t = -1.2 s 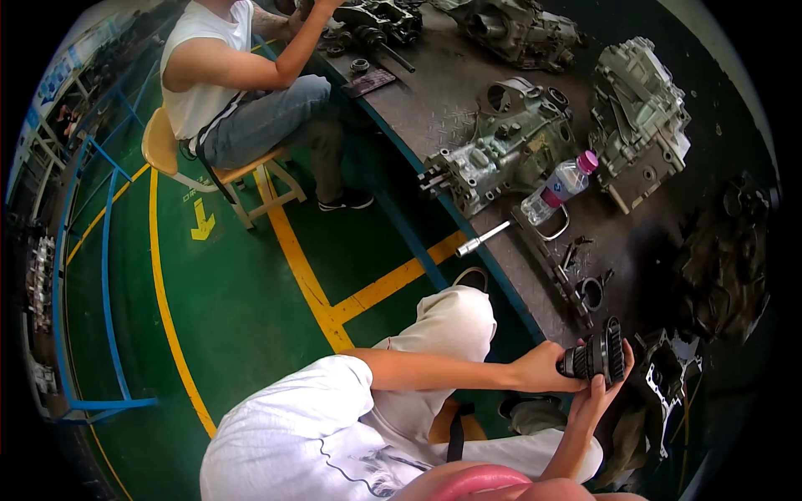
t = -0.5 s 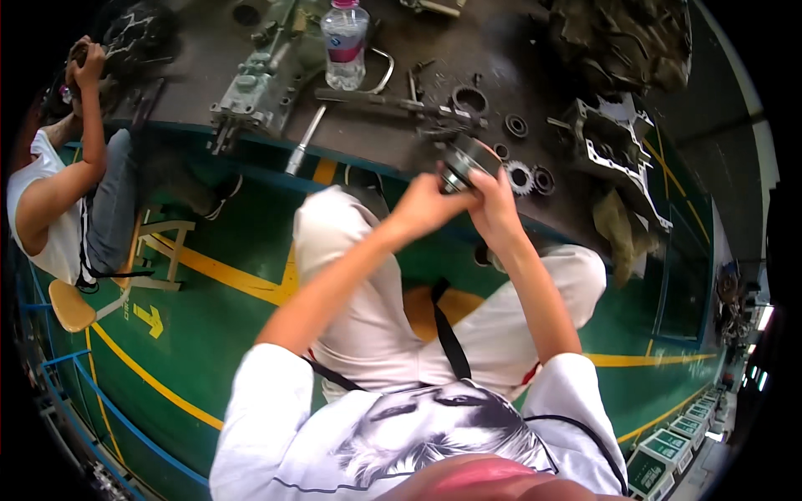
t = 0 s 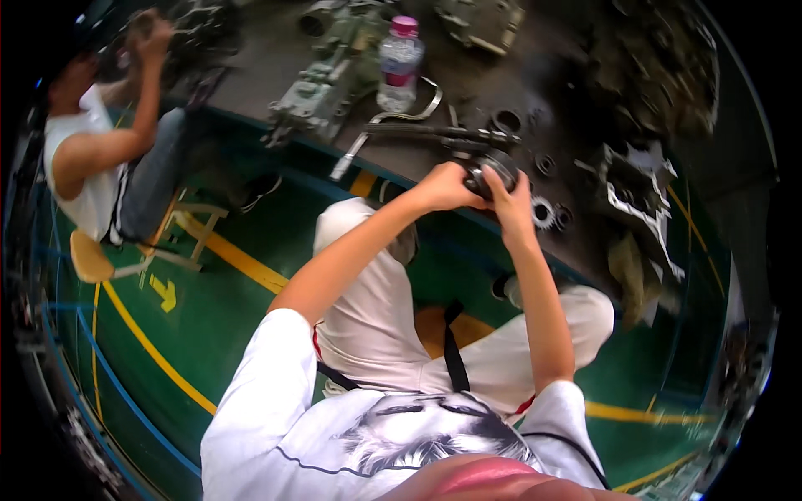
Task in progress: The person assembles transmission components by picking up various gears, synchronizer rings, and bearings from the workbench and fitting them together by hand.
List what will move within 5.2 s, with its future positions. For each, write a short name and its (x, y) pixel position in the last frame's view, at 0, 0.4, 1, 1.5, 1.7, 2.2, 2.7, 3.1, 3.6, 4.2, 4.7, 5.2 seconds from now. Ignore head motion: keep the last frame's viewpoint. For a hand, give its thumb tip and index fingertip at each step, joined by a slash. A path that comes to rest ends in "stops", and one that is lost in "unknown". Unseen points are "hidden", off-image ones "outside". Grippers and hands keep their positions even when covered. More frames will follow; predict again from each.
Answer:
transmission shaft with gear cluster: (491, 174) (508, 176) (505, 178) (501, 178) (499, 178) (503, 174) (503, 178) (494, 168) (499, 159) (510, 181) (504, 191) (515, 176)
left hand: (488, 204)/(483, 193) (483, 183)/(480, 176) (463, 195)/(456, 182) (475, 189)/(470, 171) (474, 191)/(470, 175) (478, 190)/(478, 173) (481, 193)/(476, 180) (475, 181)/(471, 167) (468, 152)/(474, 144) (504, 158)/(505, 162) (517, 173)/(521, 172) (477, 175)/(496, 141)
right hand: (490, 174)/(504, 170) (492, 184)/(523, 171) (495, 181)/(524, 172) (490, 195)/(518, 171) (501, 198)/(524, 169) (510, 189)/(517, 177) (510, 194)/(519, 170) (501, 186)/(513, 165) (500, 180)/(508, 152) (512, 195)/(511, 174) (537, 189)/(532, 167) (525, 158)/(524, 148)

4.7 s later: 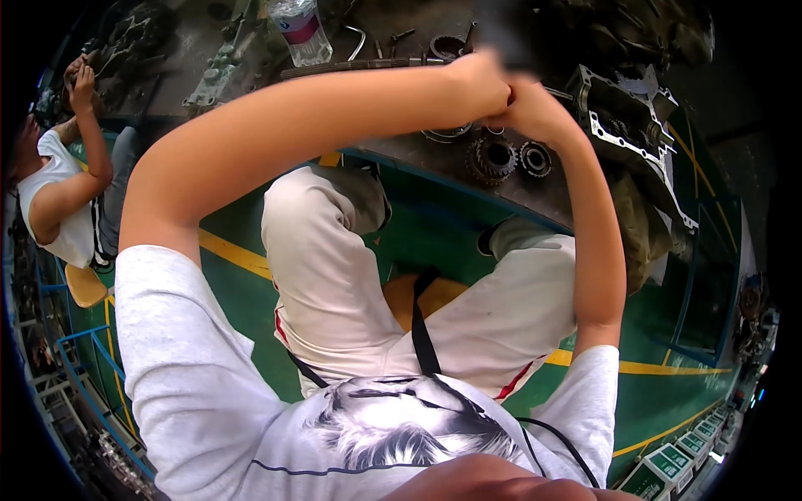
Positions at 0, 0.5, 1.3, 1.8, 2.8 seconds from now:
transmission shaft with gear cluster: (449, 130) (450, 109) (463, 108) (471, 117) (448, 111)
smartphone: (148, 99) (148, 99) (150, 96) (151, 94) outside
left hand: (456, 106)/(462, 104) (407, 118)/(423, 73) (172, 81)/(165, 80) (157, 117)/(140, 115) (217, 10)/(165, 23)
right hand: (489, 121)/(480, 97) (456, 85)/(457, 74) (476, 94)/(479, 79) (492, 113)/(488, 78) (466, 115)/(466, 77)

